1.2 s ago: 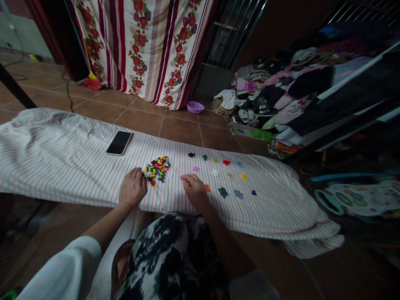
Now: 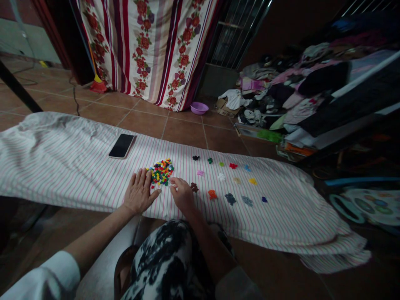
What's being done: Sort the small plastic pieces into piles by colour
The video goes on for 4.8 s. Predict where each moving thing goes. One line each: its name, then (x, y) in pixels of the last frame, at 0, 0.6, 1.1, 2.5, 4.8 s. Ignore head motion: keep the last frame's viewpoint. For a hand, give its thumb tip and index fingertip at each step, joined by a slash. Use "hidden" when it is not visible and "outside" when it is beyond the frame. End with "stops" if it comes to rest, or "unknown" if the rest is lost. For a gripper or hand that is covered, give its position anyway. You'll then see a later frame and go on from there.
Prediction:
small red plastic piece: hidden hidden (165, 180) (180, 174) (238, 168)
left hand: (159, 191)/(150, 172) (152, 182)/(149, 170) stops
right hand: (173, 186)/(168, 181) (169, 182)/(165, 180) (166, 183)/(163, 180) (180, 176)/(179, 175) (241, 169)/(237, 167)

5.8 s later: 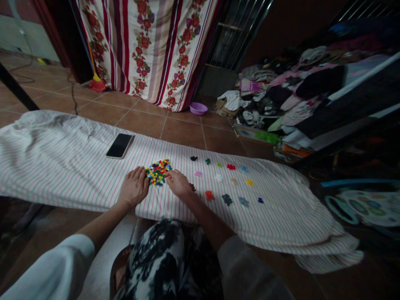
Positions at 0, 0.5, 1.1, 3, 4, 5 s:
small red plastic piece: hidden hidden (167, 175) (235, 169) hidden hidden
right hand: (169, 178)/(165, 177) (167, 178)/(165, 177) (170, 178)/(166, 176) (235, 172)/(234, 169) (230, 168)/(227, 166) (167, 182)/(162, 181)

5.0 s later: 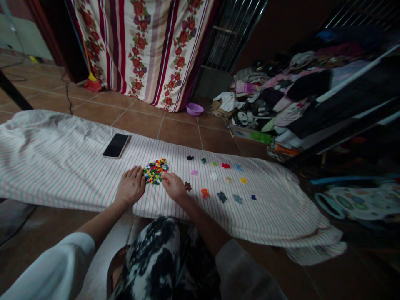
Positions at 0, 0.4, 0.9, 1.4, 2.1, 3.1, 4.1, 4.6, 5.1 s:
small dark green plastic piece: hidden hidden (163, 177) (183, 166) (204, 159) hidden hidden hidden hidden
small green plastic piece: hidden hidden hidden hidden hidden hidden hidden (161, 182) (199, 154)
right hand: (164, 181)/(160, 180) (163, 181)/(159, 179) (165, 180)/(160, 178) (186, 170)/(181, 167) (207, 158)/(204, 157) (199, 159)/(194, 158) (159, 186)/(157, 184) (163, 186)/(160, 183) (201, 156)/(199, 153)

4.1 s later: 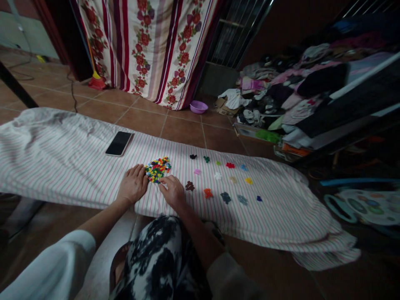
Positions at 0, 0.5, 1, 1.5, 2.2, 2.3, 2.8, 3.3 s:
small green plastic piece: hidden (163, 181) (203, 153) (215, 159) (212, 160) (212, 159) (212, 160) hidden
right hand: (161, 185)/(159, 183) (165, 185)/(162, 182) (205, 155)/(202, 152) (217, 161)/(214, 158) (215, 161)/(212, 160) (216, 161)/(212, 160) (215, 162)/(211, 160) (204, 160)/(199, 158)

